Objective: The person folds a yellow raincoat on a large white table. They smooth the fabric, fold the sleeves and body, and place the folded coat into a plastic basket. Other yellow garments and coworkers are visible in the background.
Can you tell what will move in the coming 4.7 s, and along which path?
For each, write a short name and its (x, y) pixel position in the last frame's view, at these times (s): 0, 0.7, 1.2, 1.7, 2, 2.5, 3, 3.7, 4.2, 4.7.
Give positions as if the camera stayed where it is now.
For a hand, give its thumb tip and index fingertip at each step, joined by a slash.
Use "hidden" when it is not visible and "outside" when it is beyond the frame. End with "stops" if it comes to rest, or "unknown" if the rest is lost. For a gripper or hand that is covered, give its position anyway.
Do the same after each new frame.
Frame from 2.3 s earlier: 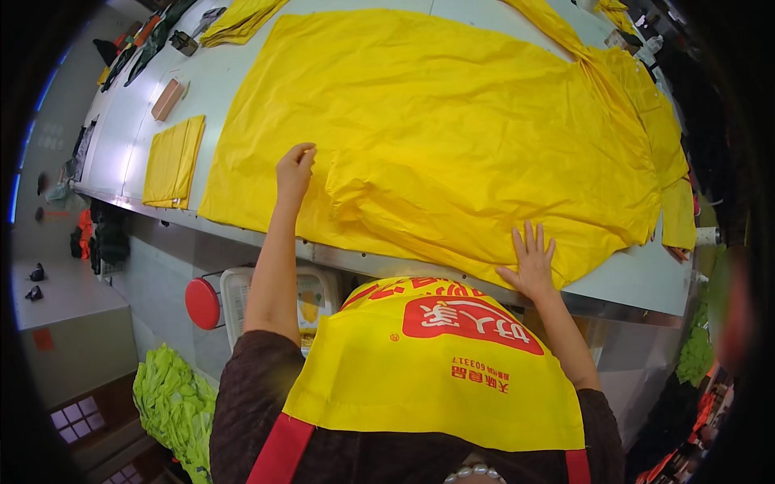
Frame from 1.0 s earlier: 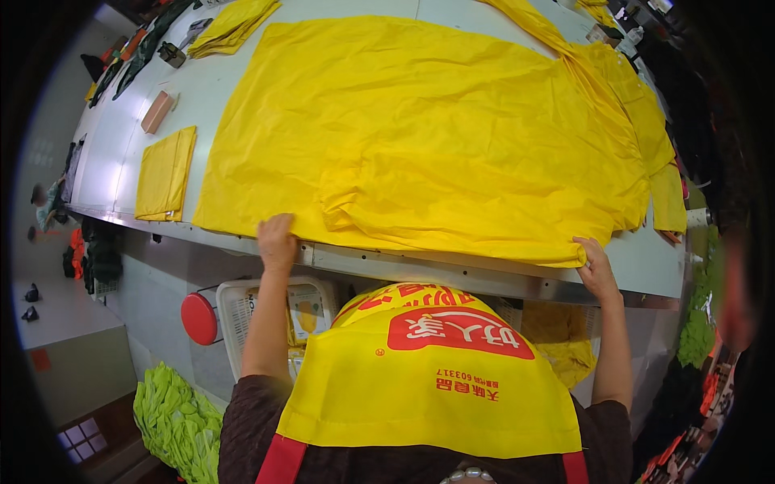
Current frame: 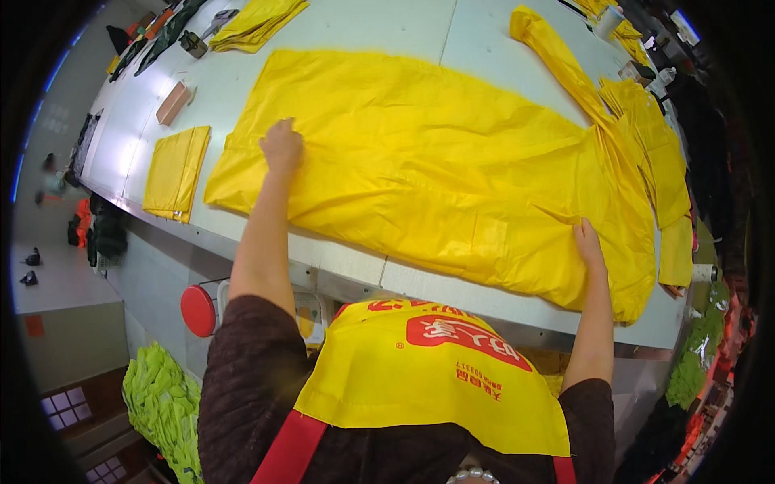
yellow raincoat: (436, 179) (457, 185) (446, 170) (449, 151) (509, 178) (521, 198) (524, 187) (504, 190) (460, 180) (469, 169)
left hand: (296, 131)/(293, 121) (372, 197)/(370, 182) (533, 166)/(539, 153) (525, 126)/(504, 95) (439, 87)/(439, 81) (449, 136)/(442, 142) (408, 2)/(417, 8) (357, 153)/(354, 157) (340, 149)/(345, 148) (370, 94)/(369, 89)
right hand: (576, 225)/(577, 219) (572, 250)/(579, 233) (557, 80)/(560, 61) (592, 64)/(580, 61) (567, 106)/(558, 96) (631, 184)/(639, 175) (632, 184)/(631, 184) (608, 171)/(606, 169) (578, 141)/(580, 135) (572, 146)/(565, 139)

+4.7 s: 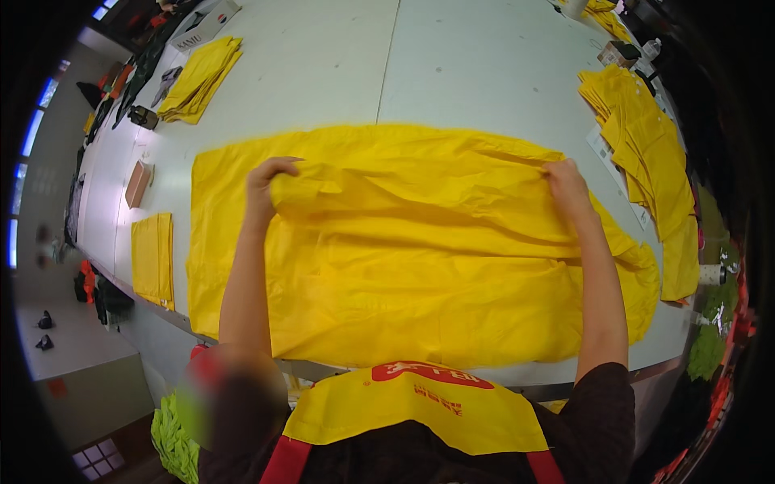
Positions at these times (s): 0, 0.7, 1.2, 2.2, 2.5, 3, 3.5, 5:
yellow raincoat: (424, 242) (415, 242) (406, 241) (362, 326) (355, 322) (359, 279) (330, 295) (330, 290)
left hand: (297, 178)/(295, 173) (316, 171)/(314, 162) (297, 134)/(290, 116) (282, 326)/(284, 316) (302, 352)/(298, 330) (282, 311)/(276, 296) (207, 276)/(199, 264) (286, 273)/(276, 258)
right hand: (553, 177)/(544, 170) (498, 170)/(511, 144) (531, 157)/(529, 123) (576, 335)/(566, 323) (496, 372)/(498, 340) (499, 336)/(508, 298) (419, 345)/(434, 317) (258, 359)/(260, 350)

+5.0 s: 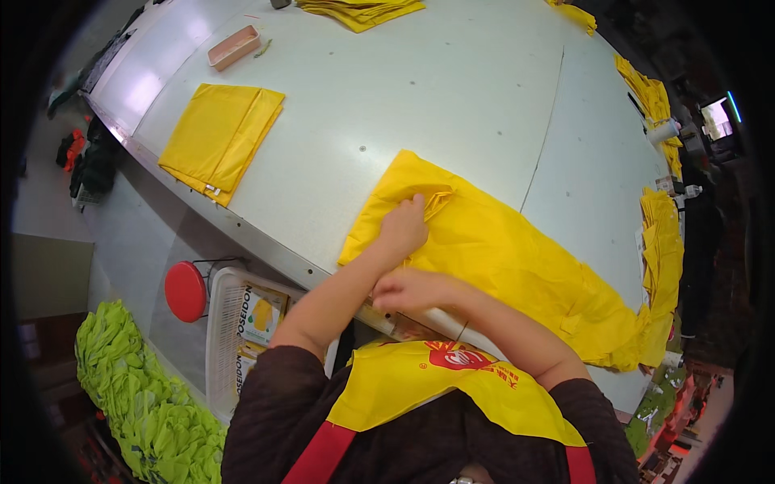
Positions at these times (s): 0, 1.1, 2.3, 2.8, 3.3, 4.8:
yellow raincoat: (496, 260) (548, 288) (514, 277) (498, 272) (513, 278) (511, 285)
left hand: (422, 226)/(415, 207) (488, 336)/(503, 318) (435, 256)/(426, 224) unknown
right hand: (379, 306)/(372, 297) (361, 153)/(351, 126) (587, 314)/(586, 307) (589, 320)/(593, 321) (590, 309)/(587, 312) (555, 289)/(576, 275)

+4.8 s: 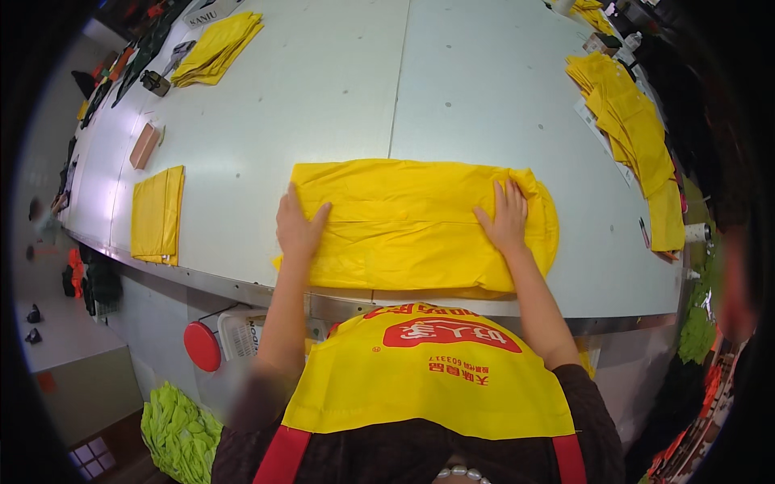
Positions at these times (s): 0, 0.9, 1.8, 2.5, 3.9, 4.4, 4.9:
yellow raincoat: (412, 226) (502, 223) (469, 214) (428, 232) (415, 254) (521, 257) (528, 263)
left hand: (324, 205)/(298, 188) (492, 244)/(492, 195) (454, 311)/(458, 268) (410, 280)/(421, 265) (372, 246)/(381, 232) (183, 231)/(184, 230) (179, 228)/(178, 230)
right hand: (479, 209)/(499, 182) (446, 206)/(429, 204) (528, 232)/(509, 229) (458, 253)/(463, 239) (438, 286)/(430, 244) (521, 256)/(522, 235) (541, 256)/(544, 237)

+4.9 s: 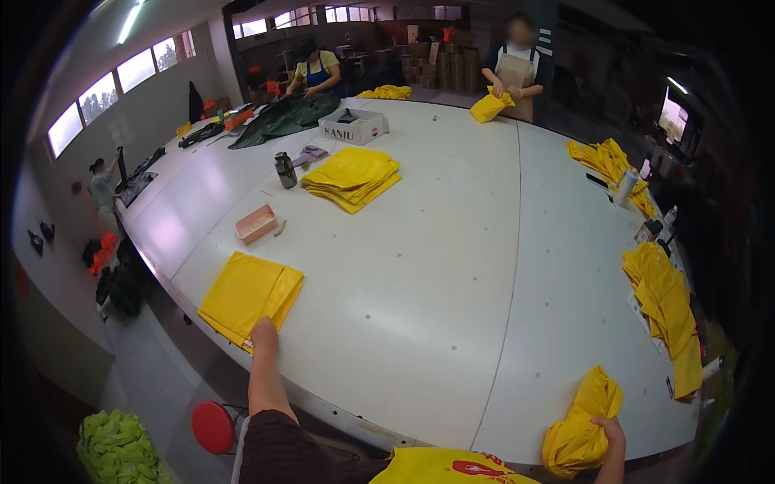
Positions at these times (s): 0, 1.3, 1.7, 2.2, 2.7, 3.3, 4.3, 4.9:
yellow raincoat: (584, 426) (589, 420) (558, 409) (539, 424) (540, 430) (548, 426) (550, 424) (539, 418)
yellow packaging pouch with clear printed front: (249, 299) (512, 384) (496, 372) (503, 368) (523, 364) (538, 356) (570, 357) (565, 377)
left hand: (269, 324)/(267, 324) (508, 415)/(509, 407) (500, 408)/(498, 401) (505, 387)/(498, 386) (533, 389)/(529, 386) (495, 396)/(502, 385) (530, 438)/(529, 424) (497, 420)/(503, 406)
right hand: (595, 419)/(598, 406) (599, 417)/(598, 398) (572, 419)/(568, 395) (558, 430)/(549, 413) (553, 433)/(544, 418) (555, 416)/(557, 395) (562, 398)/(554, 387) (564, 383)/(563, 370)

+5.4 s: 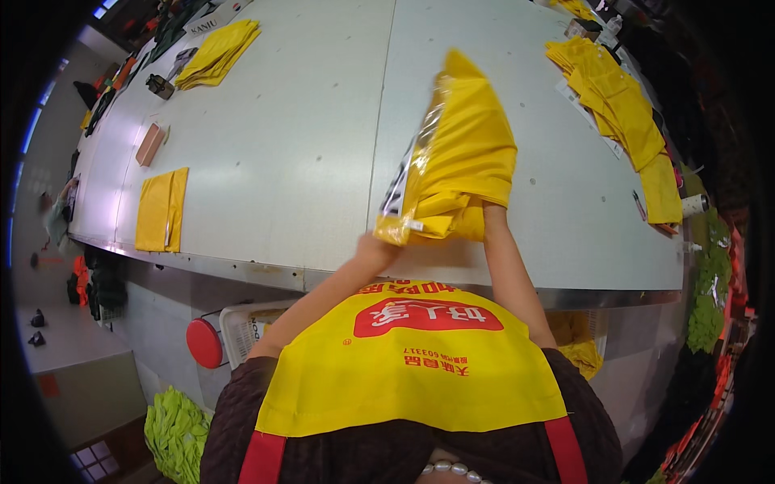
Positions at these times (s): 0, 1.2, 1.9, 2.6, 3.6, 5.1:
yellow raincoat: (448, 208) (458, 186) (457, 203) (454, 197) (473, 155) (473, 165)
yellow packaging pouch with clear printed front: (454, 145) (456, 144) (453, 139) (414, 142) (407, 130) (400, 135)
left hand: (400, 241)/(399, 236) (461, 232)/(456, 251) (452, 161)/(446, 160) (495, 193)/(489, 185) (442, 157)/(440, 152) (420, 188)/(422, 175)
right hand: (464, 174)/(473, 157) (467, 203)/(469, 186) (455, 172)/(449, 166) (396, 227)/(390, 210) (428, 152)/(424, 136) (405, 165)/(406, 145)

